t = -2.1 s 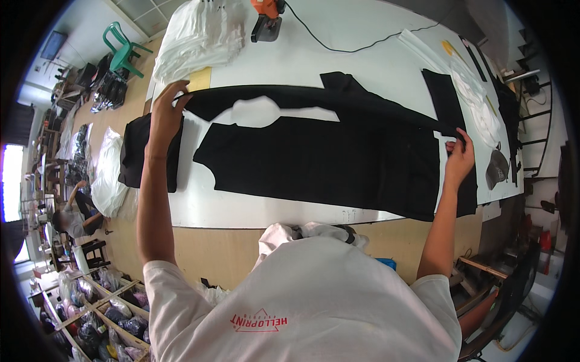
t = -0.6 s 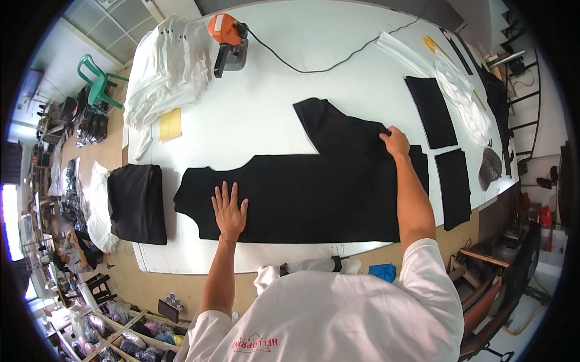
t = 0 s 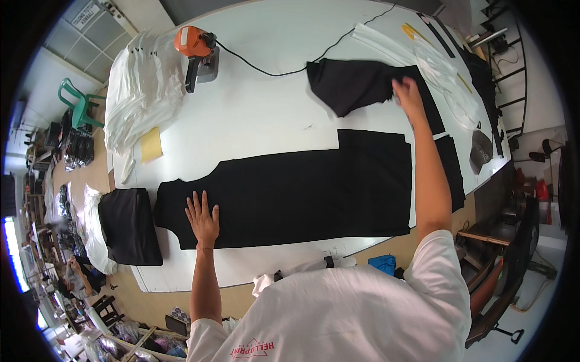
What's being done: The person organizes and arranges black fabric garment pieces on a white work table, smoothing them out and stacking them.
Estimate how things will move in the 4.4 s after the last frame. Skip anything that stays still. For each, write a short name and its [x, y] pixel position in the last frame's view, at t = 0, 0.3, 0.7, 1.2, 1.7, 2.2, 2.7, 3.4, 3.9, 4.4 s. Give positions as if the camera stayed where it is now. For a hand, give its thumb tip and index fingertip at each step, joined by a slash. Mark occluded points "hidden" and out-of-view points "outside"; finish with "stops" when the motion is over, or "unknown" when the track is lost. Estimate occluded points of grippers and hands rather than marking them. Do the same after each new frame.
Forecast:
black shirt body panel: [385, 172] [388, 176] [444, 192] outside outside outside outside [220, 178] [276, 202] [220, 93]
right hand: [398, 87]/[407, 84] [395, 195]/[409, 194] [459, 172]/[460, 167] [413, 213]/[404, 192] [389, 244]/[386, 233] [422, 270]/[421, 250] [396, 261]/[393, 235] [443, 160]/[447, 154] [403, 197]/[402, 193] [429, 105]/[425, 99]

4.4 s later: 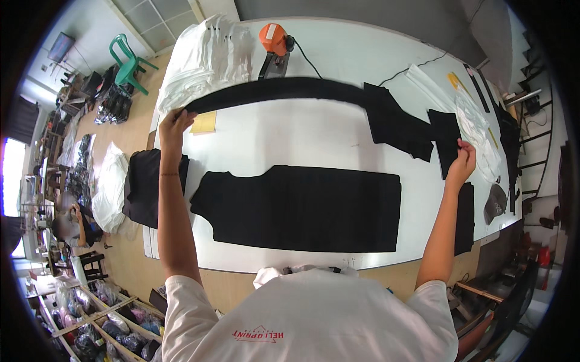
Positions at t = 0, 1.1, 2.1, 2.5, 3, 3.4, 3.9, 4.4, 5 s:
black shirt body panel: [397, 125] [413, 118] [412, 262] [340, 260] [265, 274] [313, 283] [358, 271] [326, 213] [326, 222]
black shirt body panel: [304, 89] [309, 131] stops
left hand: [184, 112]/[188, 109] [266, 150]/[258, 135] [352, 204]/[345, 188] [305, 260]/[302, 250] [341, 256]/[340, 243] [352, 289]/[341, 239] [296, 244]/[289, 233] [216, 162]/[215, 152] [252, 255]/[255, 248]
right hand: [461, 147]/[458, 141] [447, 132]/[454, 130] [484, 214]/[487, 197] [433, 237]/[435, 225] [330, 300]/[348, 270] [353, 263]/[351, 260] [424, 235]/[417, 227] [458, 203]/[463, 194] [408, 249]/[406, 246]

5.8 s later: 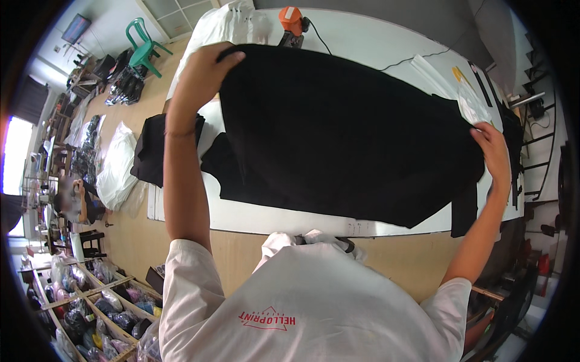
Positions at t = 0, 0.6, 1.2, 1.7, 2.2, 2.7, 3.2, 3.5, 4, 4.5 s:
black shirt body panel: [349, 131] [338, 179] [343, 180] [332, 176] [406, 150] [339, 60] [331, 172] [331, 155] [333, 146] [333, 148]
left hand: [245, 56]/[238, 54] [272, 178]/[268, 174] [290, 172]/[291, 171] [294, 161]/[272, 140] [237, 135]/[234, 132] [126, 61]/[131, 53] [214, 213]/[221, 203] [229, 163]/[229, 160] [257, 103]/[255, 108] [254, 106]/[247, 107]
right hand: [474, 132]/[474, 130] [381, 206]/[381, 201] [311, 207]/[324, 185] [364, 151]/[361, 138] unknown

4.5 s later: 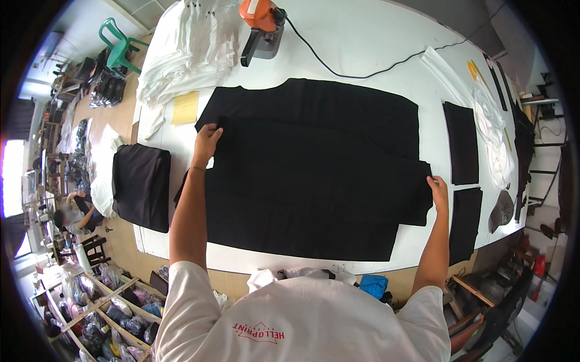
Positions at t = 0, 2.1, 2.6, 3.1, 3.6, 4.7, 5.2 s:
black shirt body panel: [317, 172] [299, 205] [309, 96] [313, 123] [313, 129] [317, 119] [317, 119]
black shirt body panel: hidden hidden hidden hidden hidden [135, 186] [177, 193]
folded stack of black fabric: [141, 186] [141, 186] [141, 186] [141, 186] [141, 186] [143, 182] [156, 181]
left hand: [222, 127]/[217, 127] [130, 155]/[148, 157] [175, 111]/[189, 113] [210, 132]/[211, 134] [209, 143]/[207, 145] [149, 181]/[149, 181] [177, 188]/[174, 180]
right hand: [431, 179]/[432, 181] [462, 202]/[463, 192] [471, 157]/[468, 143] [425, 164]/[421, 155] [424, 177]/[421, 168] [320, 171]/[325, 157] [200, 184]/[202, 182]

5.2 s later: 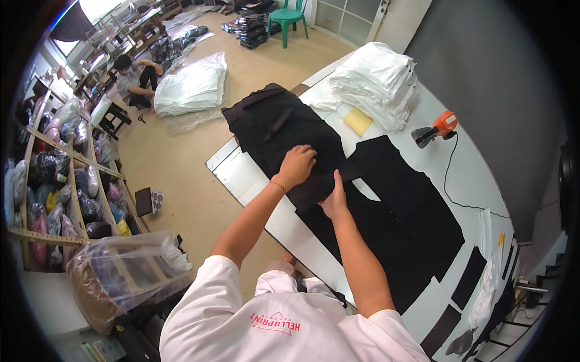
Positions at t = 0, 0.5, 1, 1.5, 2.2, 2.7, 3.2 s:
black shirt body panel: [304, 163] [312, 167] [366, 218] [313, 161] [371, 272] [362, 272] [394, 282]
left hand: [314, 161]/[315, 154] [315, 140]/[311, 136] [333, 197]/[332, 187] [316, 90]/[317, 85] [319, 221]/[319, 221] [325, 271]/[323, 265] [449, 257]/[439, 261]
right hand: [330, 176]/[324, 175] [331, 190]/[336, 187] [391, 241]/[388, 228] [322, 191]/[337, 170] [405, 293]/[407, 291] [373, 291]/[377, 285] [411, 274]/[418, 269]

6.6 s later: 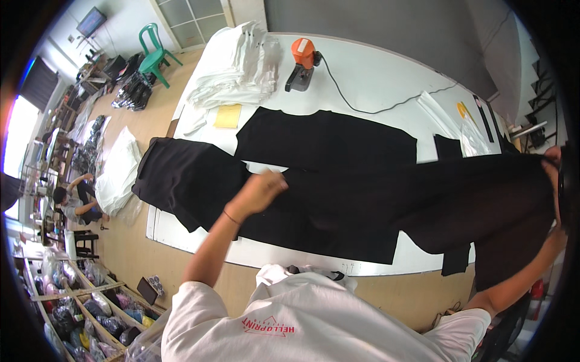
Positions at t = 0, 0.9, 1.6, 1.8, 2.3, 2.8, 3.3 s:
black shirt body panel: [426, 199] [328, 146] [328, 150] [332, 149] [326, 149] [327, 154] [331, 158]
left hand: [285, 186]/[281, 186] [238, 146]/[240, 142] [235, 154]/[234, 150] [231, 153]/[229, 152] [234, 156]/[230, 152] [271, 140]/[263, 128] [270, 131]/[262, 119]
right hand: [546, 170]/[547, 161] [427, 187]/[425, 180] [418, 192]/[416, 188] [416, 191]/[417, 187] [410, 189]/[416, 191] [401, 163]/[412, 159] [403, 143]/[408, 134]

